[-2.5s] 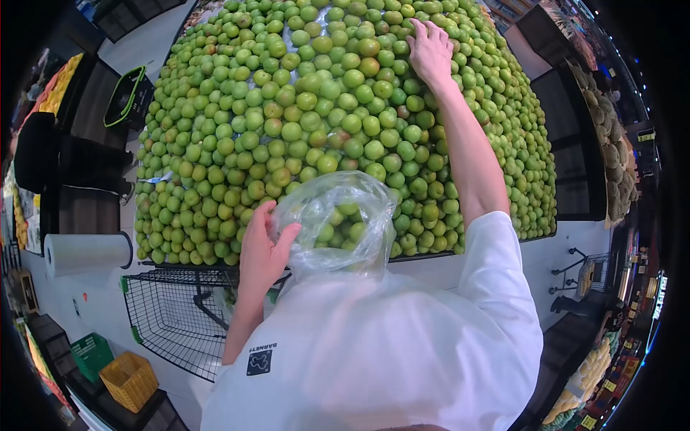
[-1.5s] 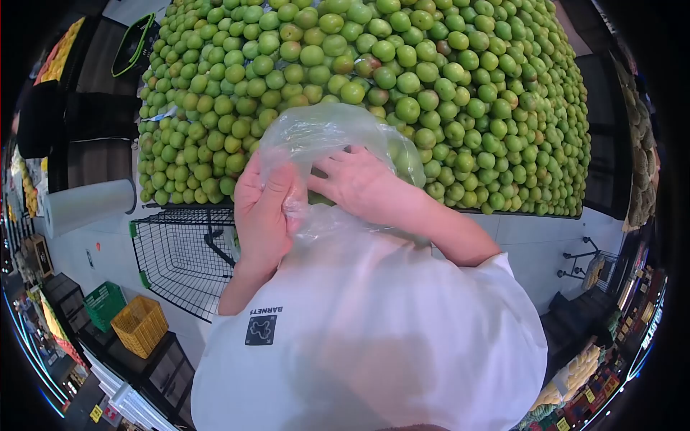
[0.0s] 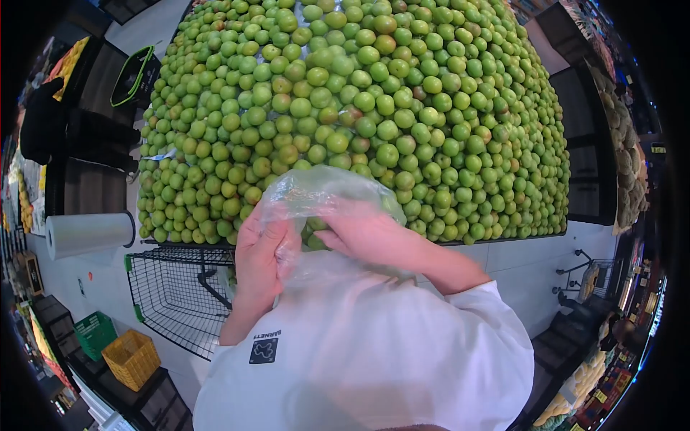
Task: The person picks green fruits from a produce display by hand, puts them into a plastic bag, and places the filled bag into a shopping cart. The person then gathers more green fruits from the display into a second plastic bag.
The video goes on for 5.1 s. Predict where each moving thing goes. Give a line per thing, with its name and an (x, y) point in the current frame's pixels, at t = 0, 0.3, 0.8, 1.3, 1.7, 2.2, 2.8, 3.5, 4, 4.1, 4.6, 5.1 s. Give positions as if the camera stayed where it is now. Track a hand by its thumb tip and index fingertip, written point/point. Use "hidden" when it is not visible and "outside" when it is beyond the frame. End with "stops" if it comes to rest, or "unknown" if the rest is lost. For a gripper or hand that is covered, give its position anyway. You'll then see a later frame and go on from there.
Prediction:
pair of round green fruits: hidden (403, 169) outside hidden hidden hidden hidden hidden hidden hidden hidden hidden
pair of round green fruits: hidden hidden hidden hidden hidden hidden hidden (391, 127) (429, 54) hidden hidden hidden
left hand: (279, 214)/(287, 195) (281, 215)/(286, 196) (282, 218)/(290, 202) (255, 223)/(276, 213) (267, 223)/(284, 213) (269, 213)/(284, 208) (266, 205)/(279, 216) (252, 200)/(269, 224) (251, 203)/(269, 227) (254, 207)/(268, 225) (253, 203)/(269, 230) (248, 203)/(265, 227)
right hand: (328, 232)/(309, 207) (413, 139)/(366, 136) outside (391, 13)/outside (347, 208)/(337, 198) (329, 203)/(314, 188) (327, 199)/(315, 184) (398, 109)/(374, 99) (423, 55)/(428, 35) (427, 54)/(425, 33) (421, 60)/(417, 38) (385, 101)/(390, 76)

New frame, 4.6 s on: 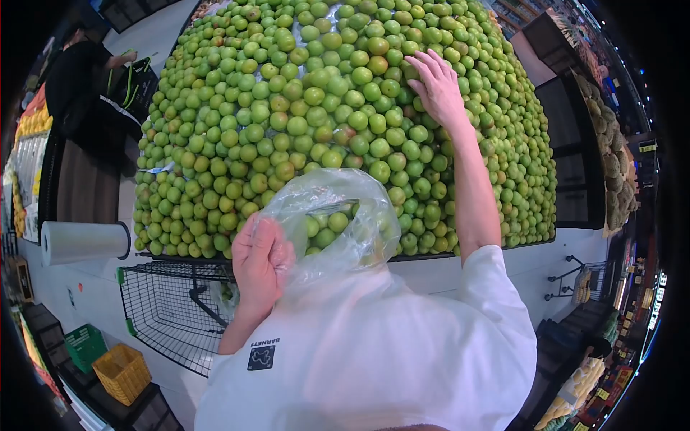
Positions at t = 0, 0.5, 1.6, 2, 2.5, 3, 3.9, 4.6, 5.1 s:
clear plastic bag of green fruits: (329, 224) (325, 226) (323, 234) (320, 237) (323, 228) stops
round green fruits: hidden hidden hidden hidden (351, 155) (330, 56) hidden hidden hidden
left hand: (256, 215)/(271, 241) (251, 216)/(267, 239) (253, 215)/(270, 236) (251, 217)/(265, 240) (250, 219)/(264, 237) (253, 225)/(268, 230) (262, 229)/(274, 228) (264, 230)/(276, 233) (264, 232)/(279, 234)
right hand: (411, 80)/(408, 59) (380, 121)/(384, 97) (335, 258)/(319, 238) (327, 258)/(315, 236) (351, 162)/(334, 144) (318, 63)/(316, 50) (248, 410)/(250, 364) (257, 410)/(231, 347) outside/(210, 380)

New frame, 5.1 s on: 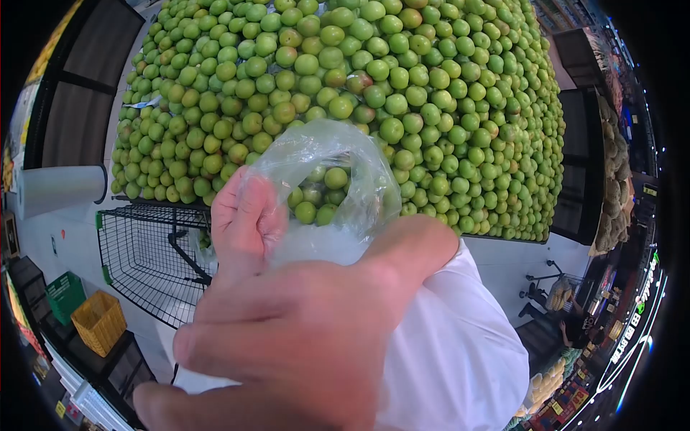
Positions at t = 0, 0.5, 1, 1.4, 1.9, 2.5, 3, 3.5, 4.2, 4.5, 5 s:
clear plastic bag of green fruits: (325, 189) (311, 186) (319, 192) (318, 197) (319, 203) (312, 206) (327, 191) (326, 190) (326, 193) (319, 196) (325, 205)
pair of round green fruits: hidden hidden hidden hidden hidden (308, 212) (309, 205) (447, 62) (433, 54) hidden hidden
left hand: (252, 181)/(270, 186) (236, 177)/(250, 188) (241, 184)/(257, 198) (239, 188)/(258, 200) (243, 184)/(259, 202) (236, 189)/(265, 180) (249, 179)/(270, 178) (249, 180)/(262, 186) (250, 181)/(266, 185) (238, 183)/(261, 186) (251, 188)/(277, 187)
right hand: outside/(168, 419) (320, 230)/(317, 210) (294, 217)/(280, 202) (307, 212)/(297, 197) (316, 229)/(303, 199) (332, 227)/(303, 205) (319, 199)/(288, 169) (433, 69)/(447, 38) (399, 56)/(433, 28) (410, 70)/(432, 49) (341, 191)/(328, 171)

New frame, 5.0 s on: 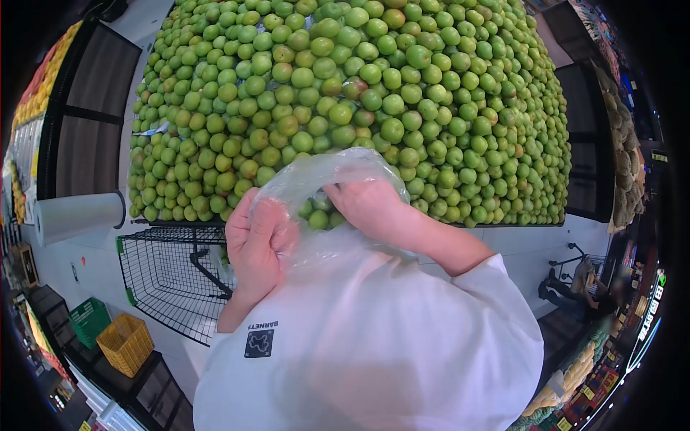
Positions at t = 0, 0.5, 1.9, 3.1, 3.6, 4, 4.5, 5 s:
clear plastic bag of green fruits: (330, 207) (333, 201) (348, 194) (351, 199) (340, 204) (350, 217) (364, 215) (347, 225)
left hand: (260, 197)/(284, 194) (263, 198)/(280, 205) (253, 191)/(271, 200) (258, 196)/(276, 207) (262, 200)/(282, 203) (278, 219)/(296, 227) (292, 221)/(300, 230) (264, 218)/(282, 227)
right hand: (349, 194)/(335, 176) (335, 202)/(321, 187) (498, 130)/(514, 118) (516, 132)/(521, 127) (369, 210)/(365, 196) (315, 220)/(291, 199) (302, 220)/(287, 206) (319, 220)/(299, 199)

